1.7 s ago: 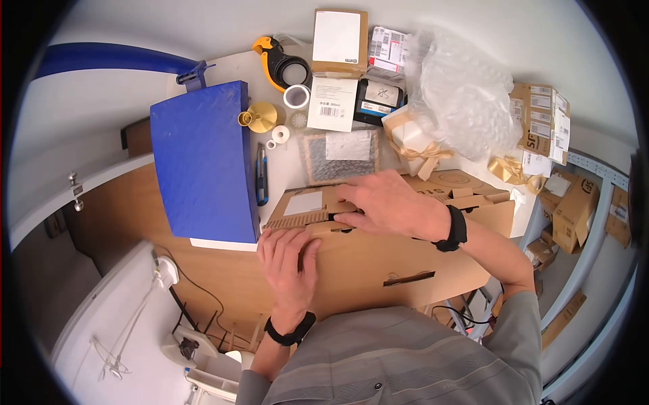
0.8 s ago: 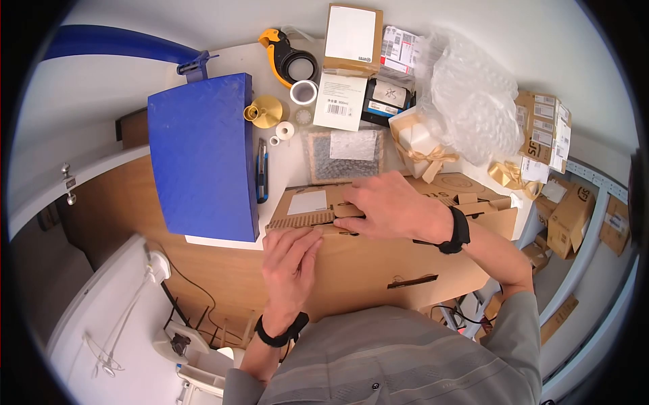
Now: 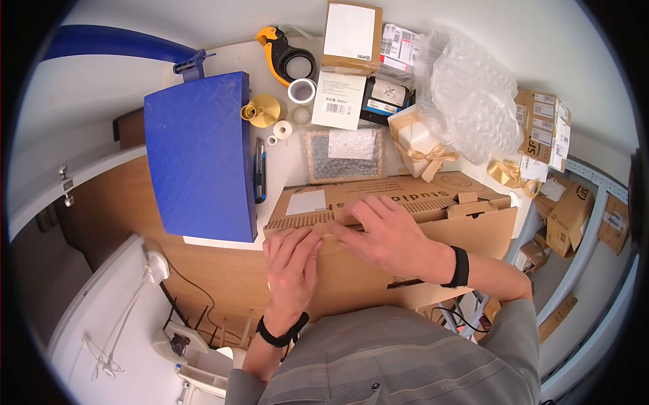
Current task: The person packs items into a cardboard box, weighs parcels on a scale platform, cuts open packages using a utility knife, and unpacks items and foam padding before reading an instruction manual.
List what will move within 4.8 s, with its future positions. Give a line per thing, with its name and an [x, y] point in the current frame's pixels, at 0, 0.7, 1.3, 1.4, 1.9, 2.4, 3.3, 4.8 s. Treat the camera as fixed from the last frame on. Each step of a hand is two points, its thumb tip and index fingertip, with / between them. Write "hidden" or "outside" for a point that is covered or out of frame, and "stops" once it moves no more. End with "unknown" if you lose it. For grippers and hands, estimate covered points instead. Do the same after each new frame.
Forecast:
large brown Studio Flash cardboard box: [385, 249] [386, 250] [382, 248] [382, 248] [381, 249] [379, 247] [395, 245] [399, 242]
right hand: [352, 243]/[342, 228] [364, 220]/[356, 212] [336, 222]/[348, 225] [334, 223]/[348, 225] [335, 225]/[352, 226] [340, 223]/[357, 223] [374, 211]/[363, 215] [391, 236]/[387, 219]

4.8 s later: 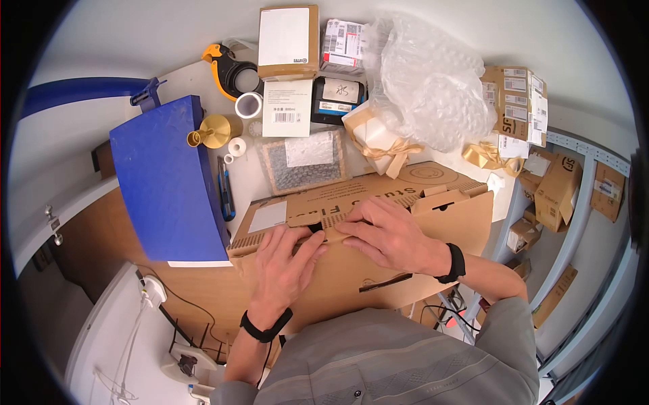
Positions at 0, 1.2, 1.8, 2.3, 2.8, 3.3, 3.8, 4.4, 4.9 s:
left hand: [323, 249]/[321, 232] [318, 247]/[325, 232] [321, 246]/[325, 230] [320, 246]/[324, 230] [321, 245]/[326, 230] [322, 247]/[326, 228] [304, 248]/[298, 233] [288, 245]/[284, 238] [297, 239]/[295, 222]
right hand: [351, 243]/[343, 226] [354, 243]/[350, 234] [358, 244]/[349, 234] [354, 243]/[350, 236] [354, 241]/[351, 236] [351, 244]/[348, 237] [351, 235]/[357, 227] [339, 238]/[340, 228] [338, 232]/[345, 221]

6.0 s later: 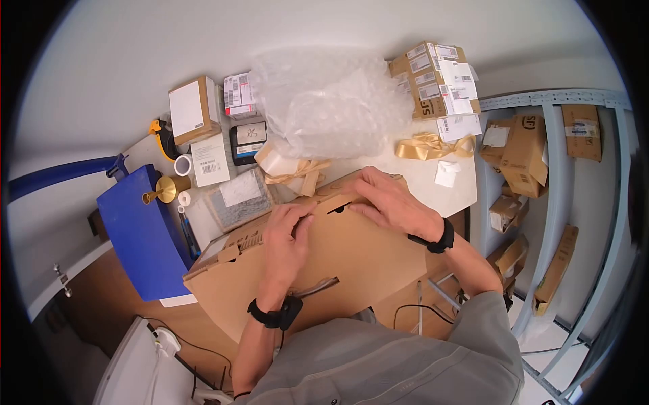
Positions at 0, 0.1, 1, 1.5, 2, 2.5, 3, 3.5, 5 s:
large brown Studio Flash cardboard box: [306, 255] [306, 254] [299, 242] [299, 239] [294, 236] [296, 236] [296, 240] [297, 241] [297, 249]
left hand: [310, 219]/[312, 205] [308, 217]/[312, 205] [327, 232]/[314, 212] [317, 223]/[311, 205] [310, 229]/[311, 222] [307, 216]/[309, 211] [311, 223]/[311, 213] [314, 231]/[316, 216] [309, 215]/[325, 206]
right hand: [357, 207]/[348, 192] [356, 209]/[349, 193] [356, 213]/[350, 197] [349, 200]/[339, 192] [355, 218]/[351, 209] [348, 202]/[341, 195] [349, 222]/[344, 208] [349, 222]/[346, 211] [331, 224]/[335, 213]

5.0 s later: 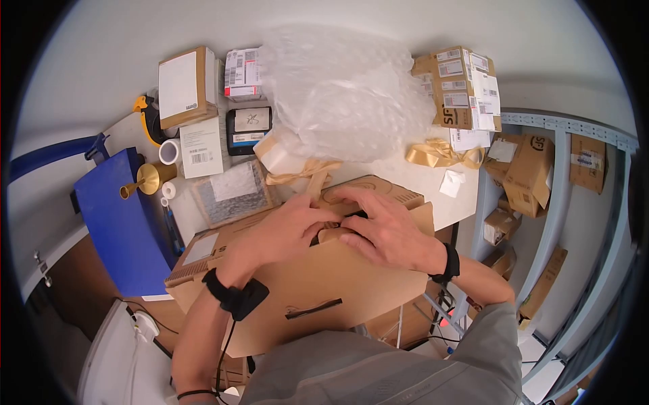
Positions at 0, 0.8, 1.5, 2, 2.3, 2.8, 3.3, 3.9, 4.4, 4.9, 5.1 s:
left hand: [317, 226]/[336, 217] [327, 230]/[335, 225] [323, 224]/[334, 225] [330, 229]/[335, 225] [318, 238]/[336, 221] [313, 254]/[321, 240] [323, 250]/[318, 235] [328, 236]/[321, 227] [332, 239]/[329, 223] [346, 235]/[338, 211] [346, 237]/[338, 212]
right hand: [345, 242]/[349, 228] [347, 244]/[350, 229] [353, 243]/[336, 232] [351, 241]/[344, 228] [351, 238]/[350, 225] [362, 233]/[364, 220] [379, 223]/[384, 213] [355, 220]/[361, 198] [359, 221]/[353, 208] [356, 222]/[344, 208] [353, 218]/[344, 208]

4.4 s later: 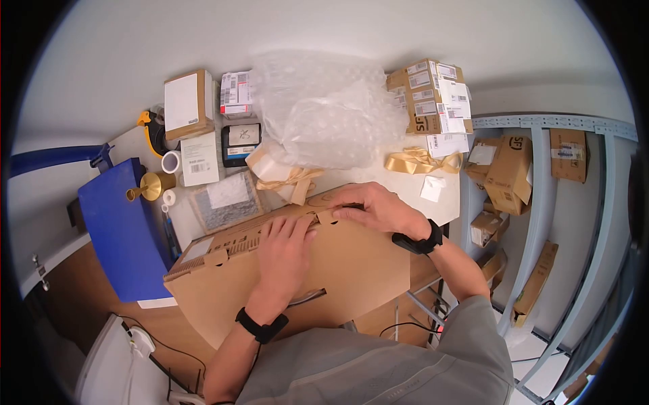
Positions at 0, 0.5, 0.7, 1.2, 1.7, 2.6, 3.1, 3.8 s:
left hand: [313, 234]/[310, 220] [325, 230]/[318, 209] [326, 232]/[318, 210] [332, 240]/[318, 210] [332, 237]/[318, 213] [326, 231]/[319, 210] [322, 220]/[318, 214] [328, 225]/[324, 216]

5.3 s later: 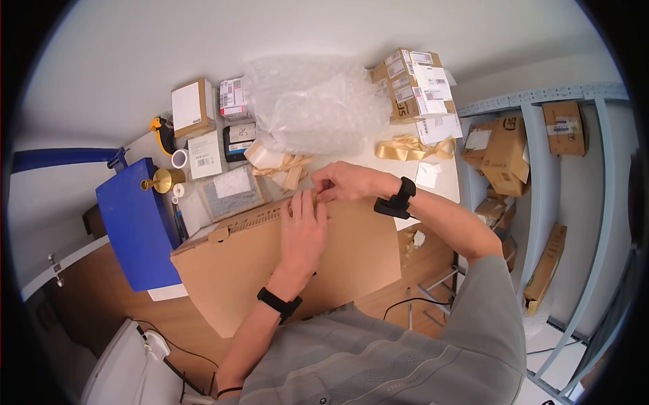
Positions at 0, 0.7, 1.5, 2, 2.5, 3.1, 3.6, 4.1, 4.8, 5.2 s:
left hand: [327, 219]/[321, 201] [310, 222]/[308, 202] [321, 220]/[321, 199] [324, 222]/[323, 205] [321, 233]/[324, 209] [335, 226]/[325, 206] [318, 223]/[321, 206] stops
right hand: [323, 201]/[329, 194] [324, 202]/[326, 195] [318, 200]/[316, 198] [321, 200]/[323, 197] [318, 201]/[315, 199] [321, 198]/[319, 198] [321, 196]/[320, 200] [325, 199]/[322, 201] [334, 200]/[329, 196] [330, 201]/[331, 198]

